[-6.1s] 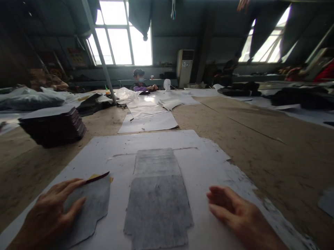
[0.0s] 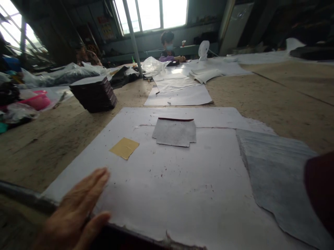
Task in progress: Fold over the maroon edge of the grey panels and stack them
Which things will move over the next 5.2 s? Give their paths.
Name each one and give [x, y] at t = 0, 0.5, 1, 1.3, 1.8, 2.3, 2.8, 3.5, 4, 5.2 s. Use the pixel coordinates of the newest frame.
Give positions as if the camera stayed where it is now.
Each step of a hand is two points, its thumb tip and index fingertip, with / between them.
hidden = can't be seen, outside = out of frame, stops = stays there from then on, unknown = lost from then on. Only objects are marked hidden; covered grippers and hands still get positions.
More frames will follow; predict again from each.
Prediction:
grey panel with maroon edge: hidden hidden [164, 202] [169, 208] [171, 204] [172, 203] [173, 202] [175, 201] stops

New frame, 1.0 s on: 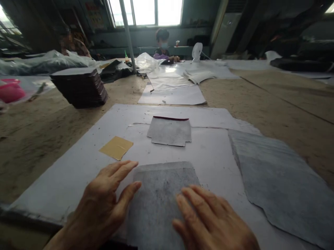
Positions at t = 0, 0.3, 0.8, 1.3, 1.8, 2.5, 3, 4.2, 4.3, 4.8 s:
grey panel with maroon edge: [163, 205] [167, 211] [169, 206] [170, 205] [171, 204] [175, 203] [176, 202] [175, 201] [175, 201] [168, 203]
left hand: [138, 181]/[138, 162] [175, 177]/[179, 166] [179, 174]/[188, 172] [178, 173]/[189, 169] [182, 175]/[192, 169] [185, 182]/[194, 173] [187, 184]/[195, 175] [166, 181]/[176, 172] [167, 180]/[176, 172] [169, 181]/[176, 176]
right hand: [186, 214]/[181, 199] [189, 214]/[186, 203] [191, 211]/[185, 203] [197, 213]/[186, 203] [199, 213]/[191, 201] [221, 200]/[202, 184] [216, 192]/[200, 178] [214, 192]/[191, 179] [215, 189]/[195, 177] [190, 185]/[177, 174]

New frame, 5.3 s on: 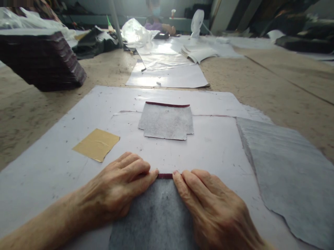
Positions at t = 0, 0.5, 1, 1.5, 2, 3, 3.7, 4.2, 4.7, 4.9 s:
grey panel with maroon edge: [159, 219] [150, 214] [150, 216] [156, 209] [158, 212] [157, 210] [159, 218] [139, 186] [142, 197] [144, 202]
left hand: [142, 181]/[160, 173] [143, 184]/[157, 176] [127, 179]/[147, 175] [130, 184]/[139, 187] [122, 218]/[135, 198] [125, 219]/[136, 198] [124, 219]/[138, 197] [130, 213]/[129, 178] unknown
right hand: [195, 194]/[175, 176] [173, 190]/[159, 178] [172, 187]/[155, 172] [153, 188]/[140, 180] [156, 184]/[136, 172] [148, 186]/[126, 174] [156, 183]/[130, 179] [156, 168]/[152, 177] unknown

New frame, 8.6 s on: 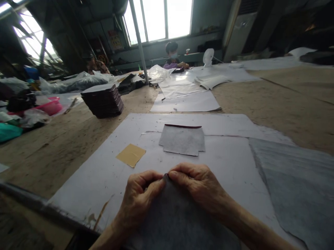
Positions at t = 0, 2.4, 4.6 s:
grey panel with maroon edge: [180, 219] [188, 190] [188, 143]
right hand: [172, 174]/[169, 183] [219, 179]/[227, 190] outside

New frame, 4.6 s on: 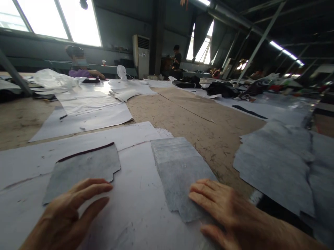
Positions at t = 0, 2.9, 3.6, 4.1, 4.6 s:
grey panel with maroon edge: [189, 187] outside stops
left hand: [107, 199]/[108, 190] [121, 210]/[130, 206] [123, 219]/[134, 208] [124, 221]/[134, 207] [114, 219]/[128, 207]

